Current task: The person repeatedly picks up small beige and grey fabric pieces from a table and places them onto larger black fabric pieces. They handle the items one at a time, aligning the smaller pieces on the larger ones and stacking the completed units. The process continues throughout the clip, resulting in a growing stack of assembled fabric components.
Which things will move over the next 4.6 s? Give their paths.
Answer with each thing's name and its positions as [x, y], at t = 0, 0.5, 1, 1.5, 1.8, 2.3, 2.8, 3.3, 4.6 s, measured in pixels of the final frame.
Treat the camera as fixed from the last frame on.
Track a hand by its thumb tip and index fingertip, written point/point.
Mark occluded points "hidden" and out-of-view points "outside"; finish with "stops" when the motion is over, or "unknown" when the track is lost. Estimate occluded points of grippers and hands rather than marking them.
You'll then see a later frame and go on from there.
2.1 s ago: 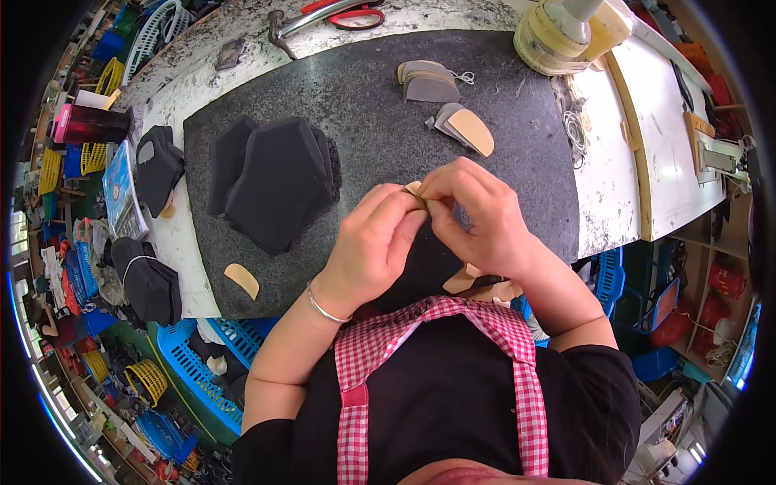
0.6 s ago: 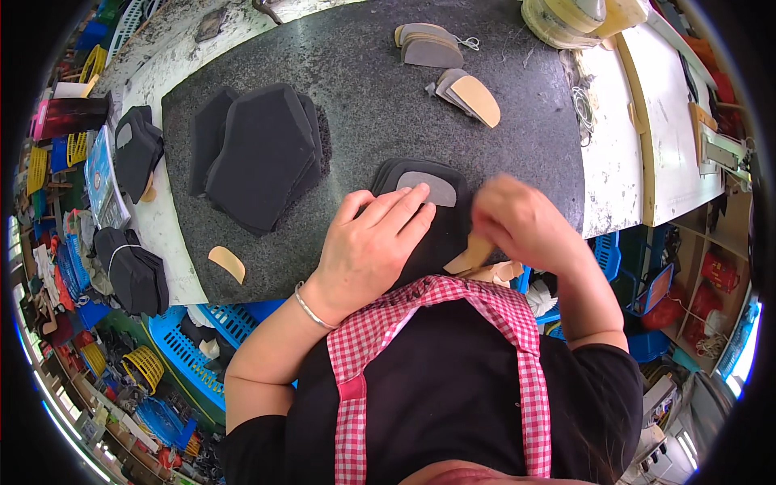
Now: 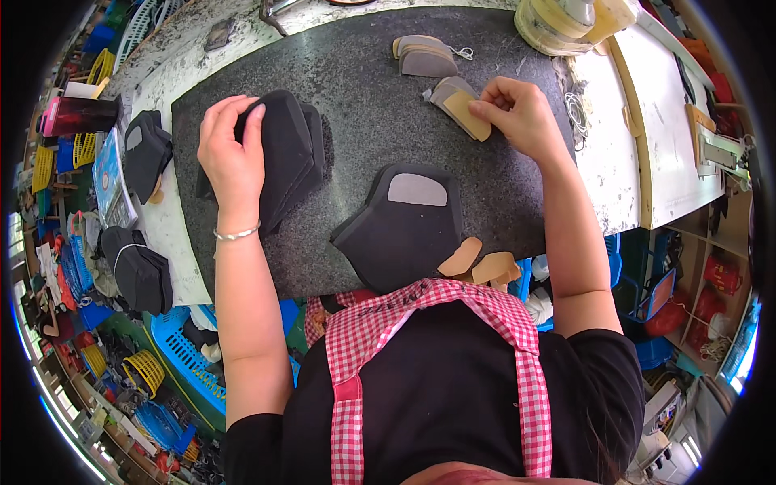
grey fabric patch: [467, 115] [441, 155] [404, 175] [385, 153] [408, 182] [422, 194] [424, 194] hidden hidden
grey fabric patch: hidden [458, 106] [458, 106] [458, 106] [458, 106] [458, 106] [460, 112] hidden [403, 168]
black fabric panel: [276, 155] [423, 223] [424, 235] [424, 235] [424, 235] [424, 235] [424, 235] hidden hidden
black fabric panel: hidden [264, 160] [264, 160] [264, 160] [264, 160] [264, 160] [268, 158] [421, 228] [407, 245]
beige backing paper: hidden hidden hidden [515, 239] [502, 265] [502, 265] [502, 265] hidden hidden
left hand: [265, 107]/[252, 97] [407, 180]/[419, 157] [401, 178]/[407, 172] [367, 180]/[364, 184] [426, 226]/[422, 213] [408, 238]/[410, 229] [267, 125]/[237, 110] [401, 191]/[406, 159] [403, 193]/[404, 188]
right hand: [472, 105]/[483, 106] [450, 147]/[448, 134] [419, 180]/[415, 167] [494, 201]/[482, 191] [438, 186]/[443, 186] [428, 189]/[445, 179] [461, 104]/[477, 98] [442, 150]/[431, 133] [423, 192]/[419, 178]

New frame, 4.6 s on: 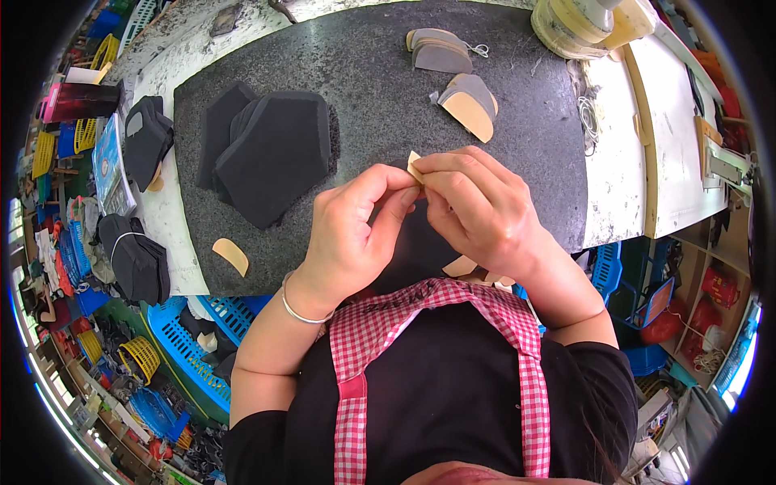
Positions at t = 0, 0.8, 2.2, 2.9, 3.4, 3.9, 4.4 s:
grey fabric patch: [415, 167] [421, 199] [439, 192] hidden hidden hidden hidden
grey fabric patch: [468, 115] [468, 115] [482, 119] [417, 166] [425, 181] [422, 188] [428, 198]
black fabric panel: [274, 155] [274, 155] [364, 192] [424, 252] stops
left hand: [412, 192]/[414, 187] [395, 202]/[393, 215] [315, 145]/[322, 116] [409, 196]/[418, 184] [420, 200]/[416, 193] [434, 234]/[434, 225] [412, 243]/[413, 235]
right hand: [433, 192]/[431, 178] [453, 213]/[464, 195] [482, 127]/[476, 115] [431, 196]/[426, 181] [461, 166]/[453, 158] [442, 200]/[456, 183] [447, 196]/[469, 186]

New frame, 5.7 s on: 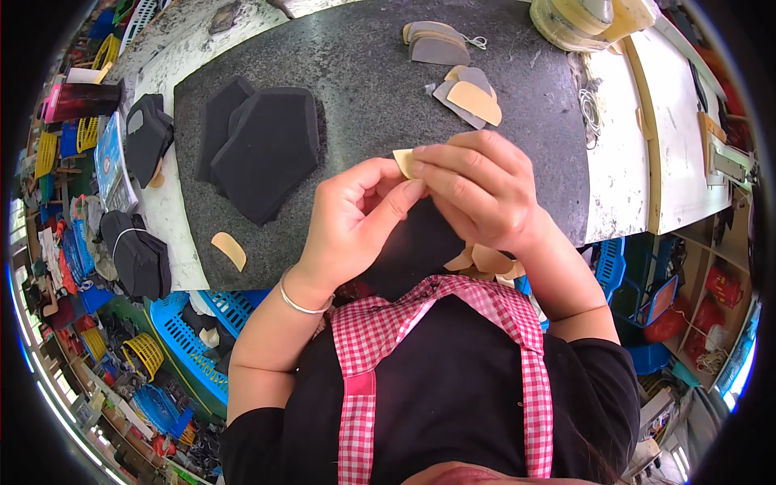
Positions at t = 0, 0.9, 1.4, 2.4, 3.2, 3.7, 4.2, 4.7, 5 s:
grey fabric patch: [406, 162] [415, 178] [414, 190] [422, 185] hidden hidden hidden hidden hidden
grey fabric patch: [475, 102] [475, 102] [475, 102] [461, 92] [452, 103] [423, 128] [413, 139] [400, 142] [429, 164]
black fabric panel: [267, 152] [267, 152] [267, 152] [276, 157] [427, 228] [415, 244] stops
left hand: [412, 185]/[418, 169] [416, 196]/[414, 196] [383, 195]/[386, 214] [277, 108]/[255, 89] [407, 181]/[418, 145] [408, 161]/[427, 156] [426, 174]/[426, 162] [384, 164]/[382, 165] [414, 204]/[413, 204]
right hand: [434, 177]/[425, 158] [437, 185]/[432, 177] [448, 210]/[452, 180] [461, 117]/[471, 107] [459, 117]/[457, 99] [428, 170]/[427, 151] [443, 155]/[434, 139] [497, 140]/[490, 137] [440, 193]/[450, 162]

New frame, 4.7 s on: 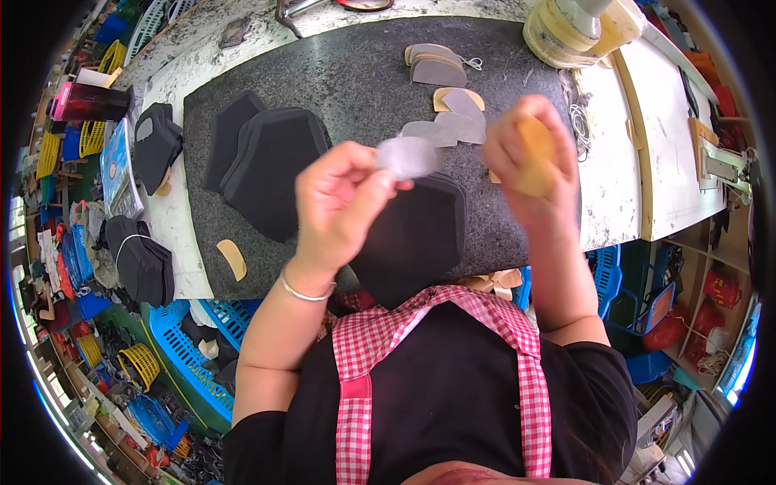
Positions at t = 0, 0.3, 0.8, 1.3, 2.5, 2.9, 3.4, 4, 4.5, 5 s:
grey fabric patch: [406, 158] [432, 178] [427, 206] [429, 202] hidden hidden hidden hidden hidden hidden
grey fabric patch: [428, 132] [428, 132] [428, 132] [428, 132] [405, 167] [415, 179] [420, 197] [420, 205] [422, 201] hidden
grey fabric patch: hidden hidden hidden hidden [425, 140] [425, 140] [425, 140] [425, 140] [420, 148] [442, 134]
black fabric panel: hidden hidden hidden hidden [280, 170] [280, 170] [280, 170] [280, 170] [279, 169] [426, 239]
beige backing paper: [533, 155] [527, 146] [515, 131] stops
left hand: [390, 177]/[388, 179] [417, 216]/[417, 215] [408, 253]/[407, 242] [322, 145]/[287, 110] [403, 186]/[414, 181] [419, 196]/[419, 188] [395, 199]/[398, 217] [404, 248]/[402, 243] [270, 123]/[253, 105] [400, 202]/[414, 169]
right hand: [493, 155]/[487, 153] [442, 204]/[450, 176] [445, 202]/[451, 172] [425, 131]/[444, 114] [422, 190]/[423, 179] [437, 185]/[435, 180] [455, 210]/[462, 190] [436, 203]/[452, 192] [423, 150]/[427, 129] [442, 136]/[442, 115]

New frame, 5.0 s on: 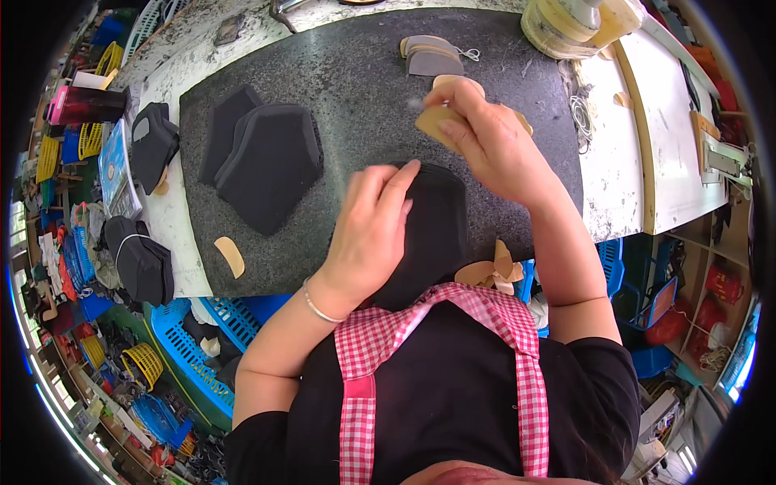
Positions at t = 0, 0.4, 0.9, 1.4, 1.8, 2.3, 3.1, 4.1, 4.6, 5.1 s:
grey fabric patch: [439, 126] [408, 150] [408, 155] [430, 178] [426, 209] [425, 206] [420, 199] hidden hidden hidden
grey fabric patch: [459, 114] [459, 114] [459, 114] [459, 114] [459, 114] [459, 114] [478, 122] [410, 170] [379, 176] [417, 198]
black fabric panel: [424, 233] [428, 252] [428, 252] [428, 252] [428, 252] [428, 252] [428, 252] hidden hidden hidden
black fabric panel: [272, 167] [272, 167] [272, 167] [272, 167] [272, 167] [272, 167] [282, 171] [428, 249] stops
left hand: [398, 195]/[411, 162] [398, 169]/[409, 167] [417, 182]/[414, 172] [401, 205]/[398, 206] [405, 247]/[405, 236] [407, 243]/[407, 237] [245, 128]/[239, 120] [412, 192]/[415, 183] [347, 175]/[341, 197] [403, 253]/[407, 239]
right hand: [440, 128]/[440, 106] [415, 169]/[422, 158] [428, 167]/[426, 161] [440, 215]/[449, 192] [454, 207]/[461, 200] [448, 203]/[461, 190] [484, 120]/[484, 111] [430, 182]/[427, 176] [486, 244]/[478, 218] [441, 193]/[443, 189]

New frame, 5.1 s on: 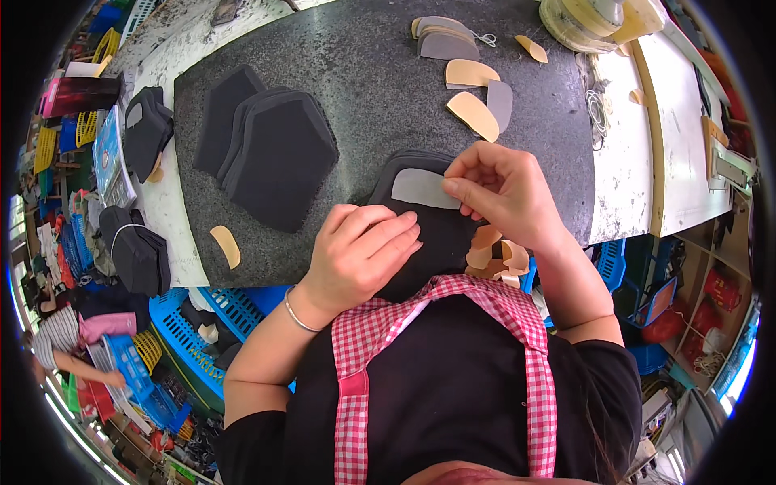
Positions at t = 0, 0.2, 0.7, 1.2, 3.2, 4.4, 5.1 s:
grey fabric patch: [473, 115] [473, 115] [464, 111] [484, 114] [425, 212] [428, 189] hidden
grey fabric patch: hidden hidden hidden [464, 124] [464, 124] [488, 95] [409, 159]
black fabric panel: [284, 160] [284, 160] [284, 156] [382, 207] [423, 249] [423, 249] hidden
black fabric panel: hidden hidden hidden [275, 112] [275, 112] [338, 170] [410, 258]
left hand: [408, 246]/[413, 232] [409, 242]/[413, 233] [270, 119]/[247, 103] [334, 145]/[337, 120] [400, 245]/[400, 234] [270, 123]/[279, 75] [401, 186]/[410, 179]
right hand: [450, 183]/[453, 179] [442, 186]/[455, 177] [466, 110]/[488, 101] [495, 112]/[495, 100] [457, 193]/[464, 179] [489, 99]/[487, 85] [424, 187]/[427, 180]

